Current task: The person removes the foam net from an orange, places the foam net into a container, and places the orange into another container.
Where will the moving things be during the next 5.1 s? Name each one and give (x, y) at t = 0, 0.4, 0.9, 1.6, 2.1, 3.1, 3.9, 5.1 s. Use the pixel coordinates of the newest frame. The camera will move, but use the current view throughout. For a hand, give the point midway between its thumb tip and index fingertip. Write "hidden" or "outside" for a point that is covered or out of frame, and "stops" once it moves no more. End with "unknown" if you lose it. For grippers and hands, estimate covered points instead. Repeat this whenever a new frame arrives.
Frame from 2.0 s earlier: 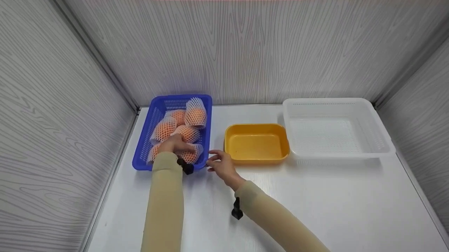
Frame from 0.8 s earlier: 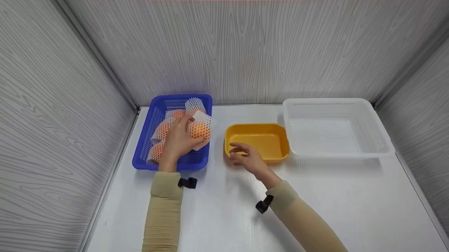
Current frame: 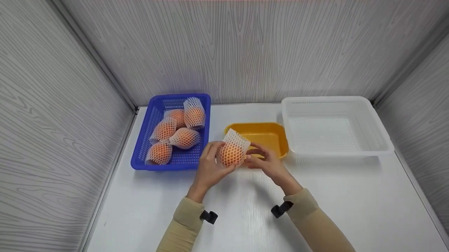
orange: (232, 155) (242, 168) (250, 176) (250, 182) (250, 184) (251, 188) (247, 191) (248, 189)
white foam net: (234, 150) (244, 164) (251, 172) (249, 180) (248, 183) (251, 186) (248, 185) (250, 178)
left hand: (229, 150) (238, 164) (246, 172) (248, 177) (245, 179) (247, 179) (243, 176) (242, 175)
right hand: (244, 147) (252, 156) (255, 167) (254, 175) (250, 176) (251, 177) (250, 177) (249, 173)

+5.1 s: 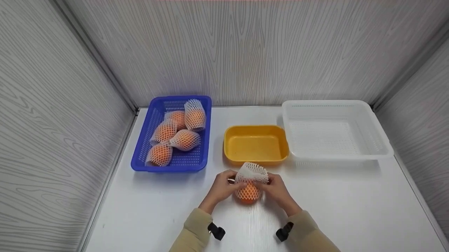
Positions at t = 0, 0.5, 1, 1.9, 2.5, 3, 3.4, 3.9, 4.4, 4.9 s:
orange: (248, 192) (248, 190) (252, 191) (254, 192) (254, 191) (255, 192) (256, 190) (270, 183) (290, 170) (307, 152)
white foam net: (250, 181) (247, 175) (243, 161) (244, 142) stops
left hand: (242, 177) (238, 173) (235, 160) (236, 136) (238, 142) (244, 151) (246, 153) (249, 150) (256, 150) (271, 154)
right hand: (250, 176) (248, 177) (248, 181) (249, 185) (249, 185) (249, 185) (252, 183) (267, 176) (287, 163) (305, 144)

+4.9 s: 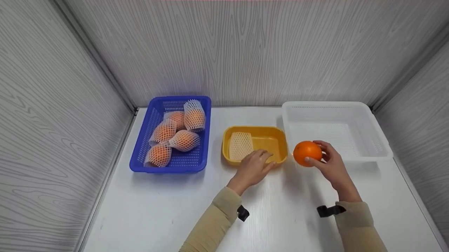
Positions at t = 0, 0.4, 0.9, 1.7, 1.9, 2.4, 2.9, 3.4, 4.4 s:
orange: (307, 153) (311, 139) (312, 130) (312, 122) (313, 123) (312, 131) (314, 137) (305, 133) (297, 128)
left hand: (271, 155) (283, 160) (291, 160) (289, 162) stops
right hand: (305, 146) (310, 130) (311, 121) (310, 112) (310, 111) (312, 121) (312, 129) (309, 128) (300, 115)

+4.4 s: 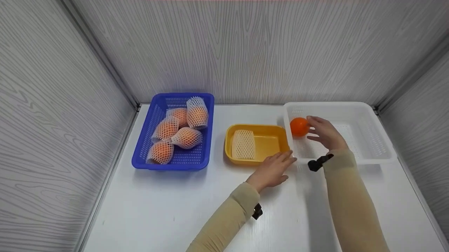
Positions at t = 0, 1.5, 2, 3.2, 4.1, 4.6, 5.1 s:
left hand: (290, 164) (225, 147) (194, 141) (162, 140) (161, 144) stops
right hand: (305, 114) (271, 137) (252, 145) (213, 159) (205, 157) stops

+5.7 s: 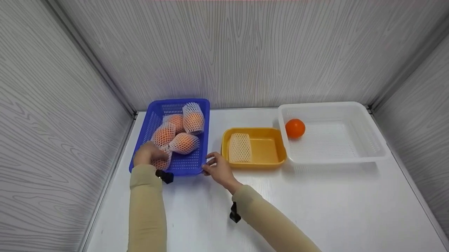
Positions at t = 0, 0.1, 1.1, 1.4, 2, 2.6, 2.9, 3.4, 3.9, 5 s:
orange: (161, 159) (160, 159) (166, 149) (181, 148) (225, 157) (248, 172) (250, 179) (250, 186) (250, 186) (252, 191)
white foam net: (162, 159) (161, 159) (168, 148) (184, 147) (227, 154) (249, 170) (250, 177) (250, 184) (250, 183) (252, 188)
left hand: (159, 152) (159, 150) (165, 143) (180, 142) (225, 151) (240, 168) (243, 171) (245, 180) (245, 179) (247, 176)
right hand: (202, 159) (202, 159) (204, 159) (211, 155) (236, 150) (250, 165) (252, 171) (251, 177) (249, 176) (253, 177)

